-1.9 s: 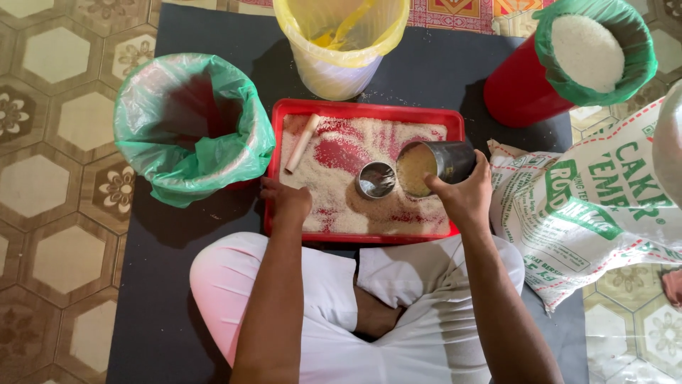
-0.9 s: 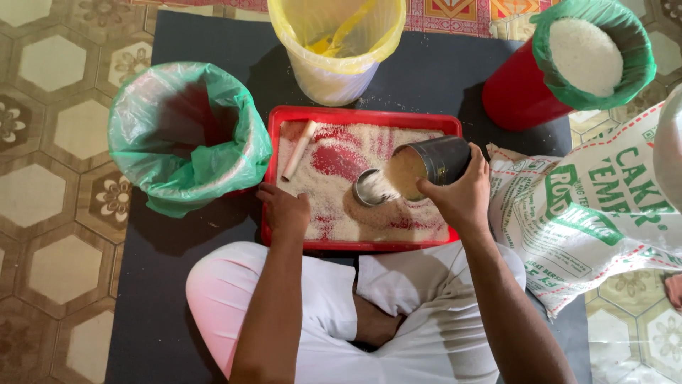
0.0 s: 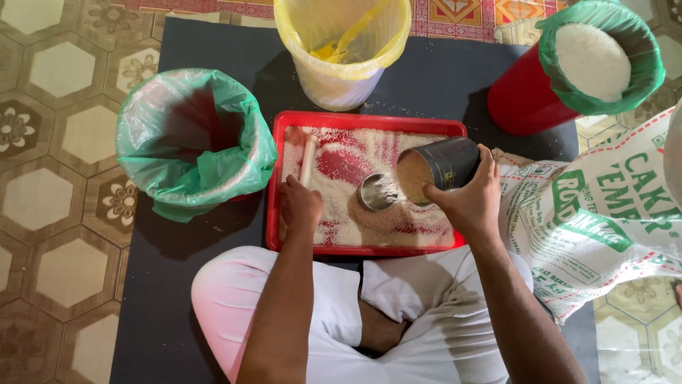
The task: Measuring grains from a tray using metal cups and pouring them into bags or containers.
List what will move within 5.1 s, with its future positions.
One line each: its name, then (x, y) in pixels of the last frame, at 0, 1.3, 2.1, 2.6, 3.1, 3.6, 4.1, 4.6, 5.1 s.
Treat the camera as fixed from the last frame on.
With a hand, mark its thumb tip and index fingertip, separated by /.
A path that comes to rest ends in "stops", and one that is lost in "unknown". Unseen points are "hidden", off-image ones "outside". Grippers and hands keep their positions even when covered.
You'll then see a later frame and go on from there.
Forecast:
large metal cup: (439, 169) (436, 162) (439, 160) (440, 157) (441, 155) stops
white leveling stick: (307, 164) (332, 183) stops
left hand: (311, 194)/(298, 185) (332, 196)/(325, 199) stops
right hand: (421, 187)/(476, 146) (420, 182)/(475, 135) (423, 181)/(478, 132) (423, 180)/(480, 128) (424, 177)/(483, 125) (425, 179)/(484, 123) (425, 177)/(485, 122) stops

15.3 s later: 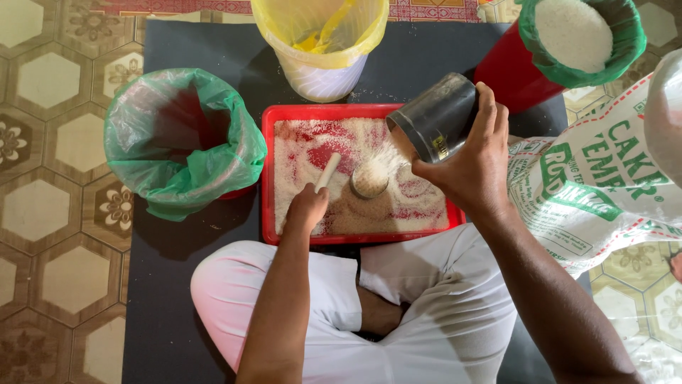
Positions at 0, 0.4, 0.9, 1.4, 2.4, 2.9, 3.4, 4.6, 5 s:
large metal cup: (433, 119) (432, 119) (432, 119) (432, 117) (427, 132) (440, 153) (423, 151) stops
small steel cup: (369, 180) (369, 180) (369, 180) (369, 180) (369, 180) (369, 180) (369, 180) (374, 175) (352, 161)
white leveling stick: (325, 176) (326, 177) (326, 177) (325, 176) (323, 164) (355, 153) (352, 183) (327, 174) (327, 174)
left hand: (324, 190)/(318, 196) (326, 190)/(319, 195) (325, 191)/(318, 195) (325, 191)/(318, 194) (320, 184)/(315, 183) (349, 169)/(345, 151) (339, 195)/(349, 178) (390, 194)/(359, 156) (369, 177)/(334, 145)
right hand: (416, 158)/(479, 81) (415, 158)/(478, 80) (414, 157)/(477, 80) (416, 156)/(478, 79) (435, 134)/(452, 129) (458, 144)/(441, 160) (438, 152)/(433, 167) (451, 178)/(454, 169) (444, 173)/(445, 166)

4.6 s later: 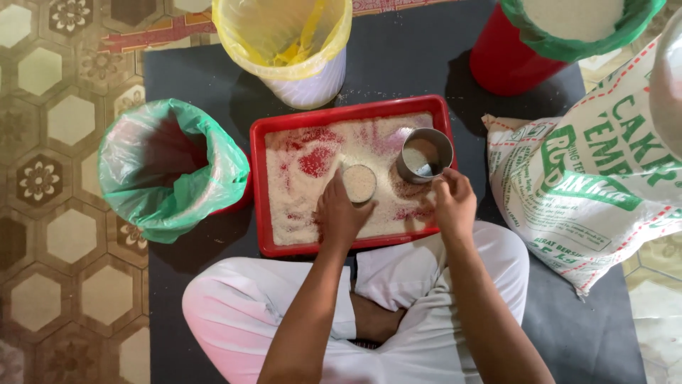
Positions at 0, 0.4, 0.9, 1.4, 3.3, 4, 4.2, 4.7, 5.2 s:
small steel cup: (357, 186) (325, 177) (187, 152) (176, 164) (190, 176) (188, 174) (186, 173) (186, 171) (180, 170)
left hand: (377, 203)/(339, 169) (346, 192)/(304, 164) (190, 143)/(150, 139) (153, 147)/(150, 161) (162, 159)/(182, 176) (152, 168)/(179, 169) (147, 168)/(184, 168) (145, 158)/(181, 169) (135, 157)/(176, 166)
right hand: (436, 182)/(442, 171) (429, 177)/(432, 168) (427, 178)/(430, 172) (427, 179)/(430, 172) (363, 243)/(364, 234) (363, 255)/(364, 244) (363, 254)/(364, 242) (361, 250)/(361, 238) (359, 248)/(359, 237)

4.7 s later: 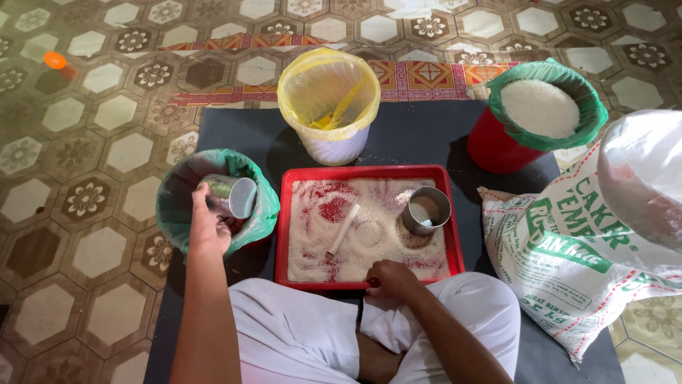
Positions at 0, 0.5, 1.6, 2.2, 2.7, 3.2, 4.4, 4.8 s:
small steel cup: (228, 196) (225, 194) (221, 194) (221, 189) (218, 185) (216, 180) (426, 234) (430, 233)
white leveling stick: (343, 229) (343, 229) (343, 229) (343, 229) (343, 229) (343, 229) (353, 232) (322, 206)
left hand: (201, 180)/(223, 195) (196, 177)/(222, 191) (187, 176)/(216, 190) (188, 173)/(216, 188) (187, 172)/(213, 186) (184, 169)/(207, 182) (354, 244)/(346, 237) (319, 215)/(316, 211)
right hand: (369, 291)/(370, 281) (368, 288)/(369, 279) (426, 239)/(440, 230) (410, 236)/(414, 222) (410, 239)/(413, 223) (408, 241)/(411, 226) (421, 245)/(445, 223) (424, 243)/(448, 223)

